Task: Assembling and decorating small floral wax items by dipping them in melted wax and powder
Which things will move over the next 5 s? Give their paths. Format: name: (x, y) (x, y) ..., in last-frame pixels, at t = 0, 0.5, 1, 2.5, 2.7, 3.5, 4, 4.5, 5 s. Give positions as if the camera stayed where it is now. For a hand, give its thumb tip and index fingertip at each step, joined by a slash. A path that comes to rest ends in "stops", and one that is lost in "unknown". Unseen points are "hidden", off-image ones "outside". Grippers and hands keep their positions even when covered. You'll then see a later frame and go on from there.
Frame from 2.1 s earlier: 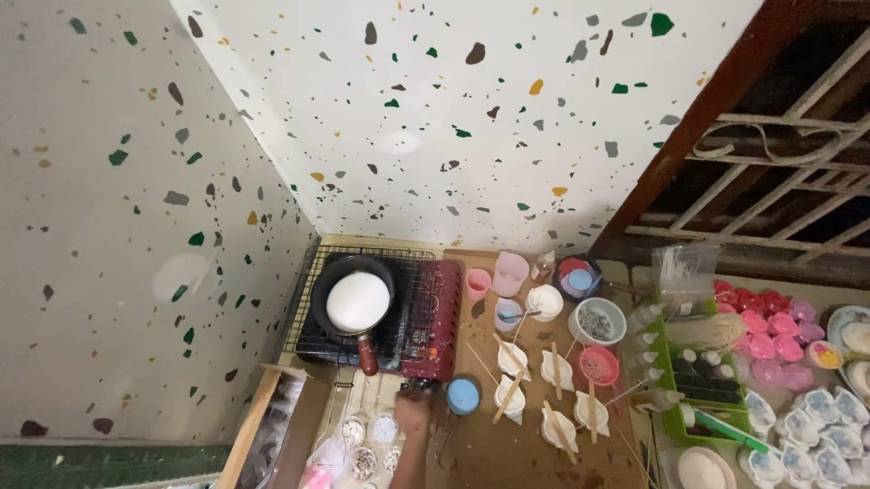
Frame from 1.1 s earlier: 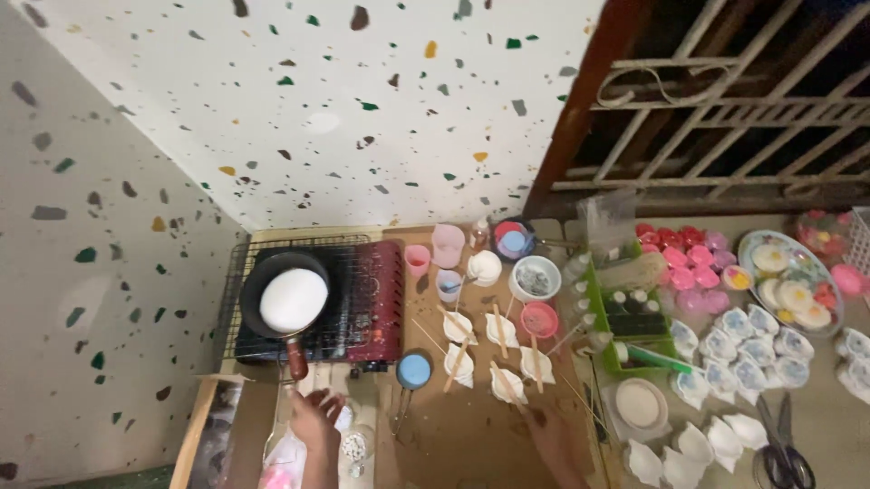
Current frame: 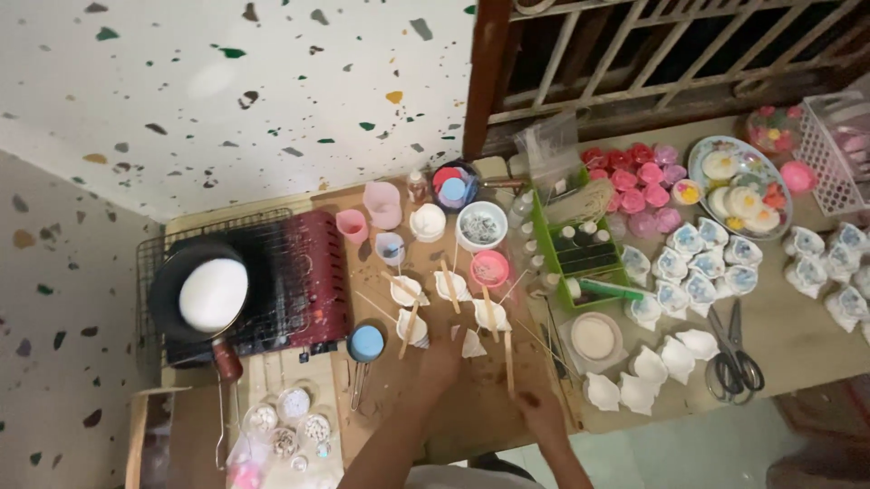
wooden wick-holder stick: (508, 364) (480, 369) stops
wooden wick-holder stick: (489, 312) (489, 312) (489, 312) (506, 346) (504, 333) hidden hidden (499, 340) (499, 340)
wooden wick-holder stick: (450, 285) (450, 285) (450, 285) (450, 285) (450, 285) (449, 281) (449, 283) (493, 236) (470, 302)
left hand: (455, 354)/(462, 327) (467, 363)/(452, 333) (463, 357)/(467, 336) (476, 338)/(490, 302) (481, 326)/(497, 293) (415, 319)/(416, 303) (421, 322)/(422, 307) (441, 301)/(452, 274) (430, 280)/(429, 269)
right hand: (514, 401)/(515, 396) (489, 396)/(489, 391) (510, 365)/(515, 374) (509, 374)/(511, 372) (504, 362)/(506, 359) (456, 300)/(453, 298) (449, 308)/(452, 311) (478, 270)/(474, 269) (471, 330)/(474, 330)

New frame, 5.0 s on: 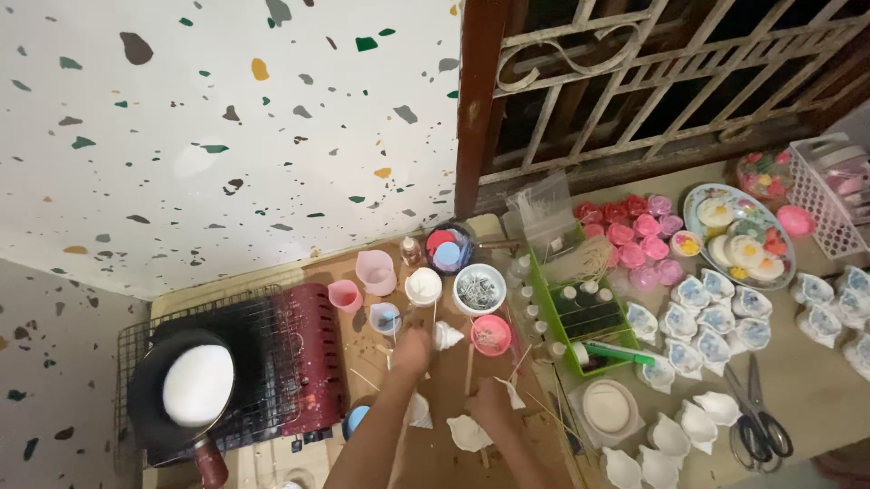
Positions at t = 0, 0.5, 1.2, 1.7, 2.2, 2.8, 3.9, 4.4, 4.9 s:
white shell candle dish: (447, 336) (453, 351) (448, 357) stops
white shell candle dish: (401, 365) (401, 365) (401, 365) (401, 365) (401, 365) (400, 395) (396, 416) (356, 410) (404, 361)
wooden wick-holder stick: (469, 369) (452, 377) stops
wooden wick-holder stick: (383, 350) (383, 350) (383, 350) (383, 350) (391, 366) (404, 392) (389, 379) (434, 351) (418, 382)
left hand: (427, 346)/(425, 333) (432, 354)/(433, 345) (433, 369)/(432, 349) (411, 383)/(395, 341) (398, 362)/(401, 347) (399, 418)/(390, 383) (395, 442)/(388, 401) (366, 430)/(345, 400) (404, 381)/(393, 354)
right hand: (472, 402)/(475, 401) (475, 379)/(471, 378) (509, 414)/(519, 418) (474, 479)/(477, 476) (452, 481)/(455, 478) (419, 408)/(418, 389) (423, 409)/(419, 405) (438, 379)/(442, 381) (442, 398)/(445, 388)

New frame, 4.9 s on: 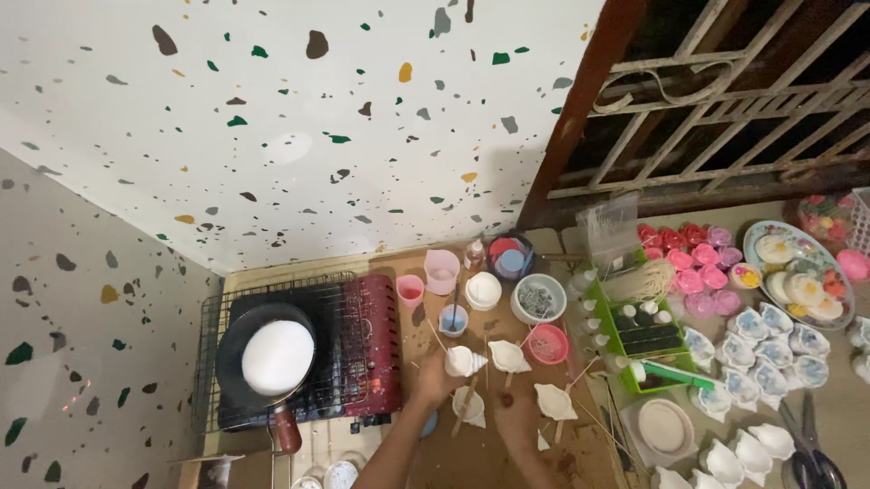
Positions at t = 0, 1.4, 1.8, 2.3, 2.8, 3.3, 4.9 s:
black saucepan with white wax: (268, 353) (268, 353) (268, 353) (267, 357) (250, 363) (261, 371) (261, 371)
white shell candle dish: (469, 406) (469, 406) (469, 406) (469, 406) (469, 406) (469, 406) (484, 429)
wooden wick-holder stick: (464, 409) (464, 409) (464, 409) (464, 409) (464, 409) (464, 409) (503, 439)
left hand: (465, 379)/(456, 352) (466, 378)/(463, 342) (390, 402)/(367, 392) (288, 423)/(277, 437) (274, 429)/(263, 445) (275, 433)/(240, 456) (487, 443)/(478, 406)
right hand: (498, 401)/(500, 392) (485, 403)/(492, 380) (500, 460)/(502, 428) (508, 453)/(499, 441) (513, 472)/(514, 448) (459, 460)/(456, 456) (486, 466)/(482, 478)

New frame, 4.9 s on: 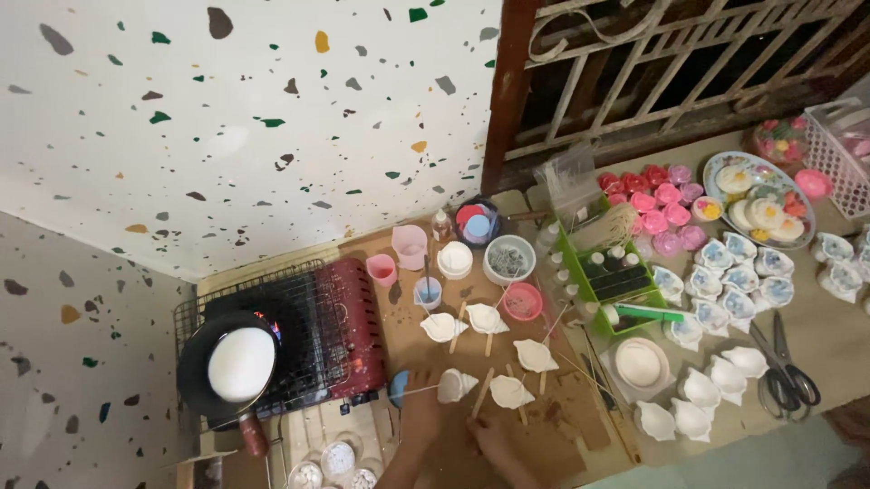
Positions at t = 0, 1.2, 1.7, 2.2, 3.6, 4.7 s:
white shell candle dish: (455, 386) (457, 407) stops
wooden wick-holder stick: (481, 394) (458, 395) (458, 395) (458, 395) hidden hidden
lavender silicone pouring cup: (428, 292) (428, 292) (428, 295) (442, 303) (491, 401) (533, 426)
thin metal stirring spoon: (427, 276) (427, 276) (432, 286) (453, 294) (579, 425) (579, 425)
blue wax disc: (428, 296) (428, 296) (427, 299) (441, 303) (488, 405) hidden
right hand: (468, 422)/(466, 433) (489, 460)/(483, 450) (437, 290)/(443, 291) (465, 300)/(464, 296) (580, 389)/(573, 396) (560, 412)/(552, 399)

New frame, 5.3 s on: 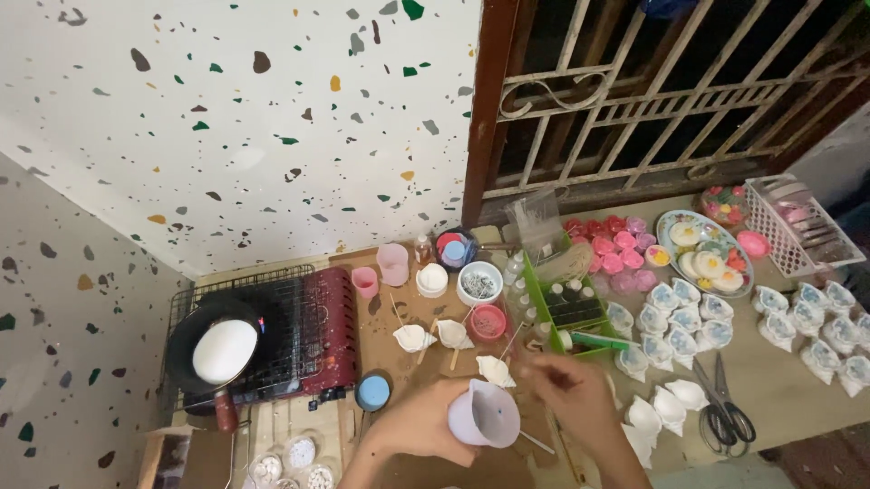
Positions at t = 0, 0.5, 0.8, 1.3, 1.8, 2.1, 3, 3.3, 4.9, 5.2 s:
lavender silicone pouring cup: (485, 414) (489, 422) (455, 397) (422, 379) (421, 391) (431, 396) (486, 413) (472, 413) hidden hidden
left hand: (469, 457)/(492, 408) (471, 465)/(485, 432) (450, 440)/(467, 398) (429, 414)/(428, 369) (433, 426)/(429, 379) (444, 438)/(432, 374) (476, 450)/(482, 388) (458, 450)/(461, 392) unknown
right hand: (523, 379)/(518, 367) (503, 375)/(509, 394) (591, 361)/(592, 357) (624, 432)/(630, 436) (610, 420)/(618, 413) (608, 411)/(620, 407) (521, 400)/(515, 376) (489, 392)/(496, 387) unknown

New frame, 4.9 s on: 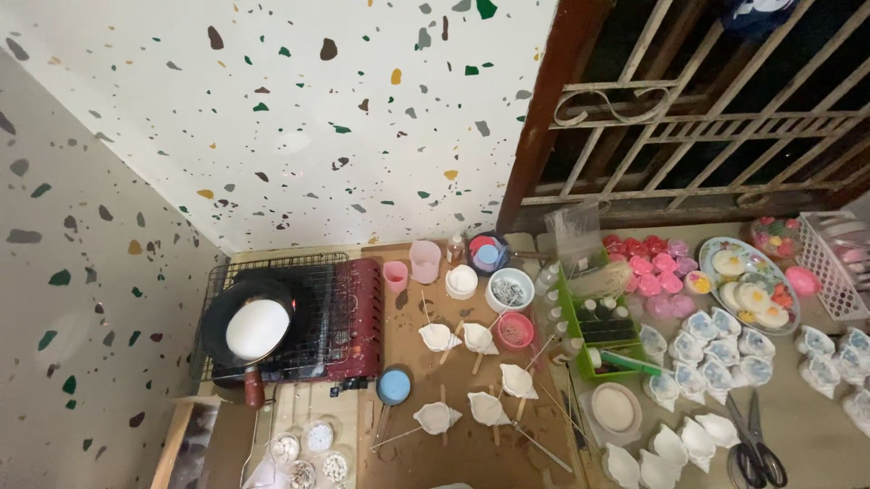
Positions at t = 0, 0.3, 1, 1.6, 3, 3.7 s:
lavender silicone pouring cup: hidden hidden (526, 457) (499, 442) (432, 345) (437, 330)
blue wax disc: hidden hidden (517, 462) (509, 451) (495, 261) (492, 254)

